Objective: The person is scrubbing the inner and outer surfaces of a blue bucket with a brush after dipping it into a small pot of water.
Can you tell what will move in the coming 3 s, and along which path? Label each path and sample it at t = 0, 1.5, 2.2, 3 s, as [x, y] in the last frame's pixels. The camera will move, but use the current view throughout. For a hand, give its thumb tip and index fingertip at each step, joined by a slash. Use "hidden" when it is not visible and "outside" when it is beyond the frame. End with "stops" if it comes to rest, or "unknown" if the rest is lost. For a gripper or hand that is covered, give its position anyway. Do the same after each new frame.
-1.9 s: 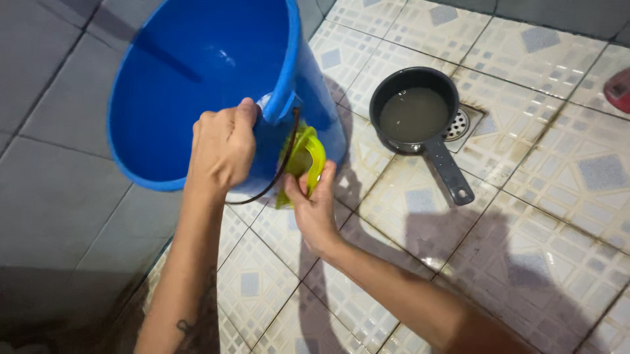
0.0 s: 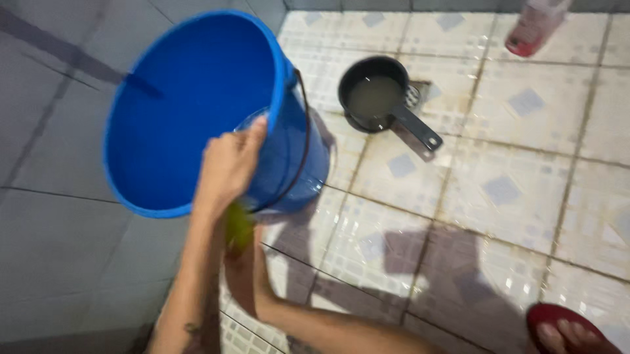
blue plastic bucket: [215, 118] [193, 122] [212, 125] [233, 193]
yellow-green scrub brush: [238, 226] [361, 88] [234, 86] [331, 144]
left hand: [265, 121]/[256, 156] [259, 172]/[228, 194] [148, 186]/[125, 170] [122, 244]/[81, 239]
right hand: [264, 223]/[241, 210] [357, 85]/[360, 76] [252, 84]/[241, 64] [349, 142]/[354, 136]

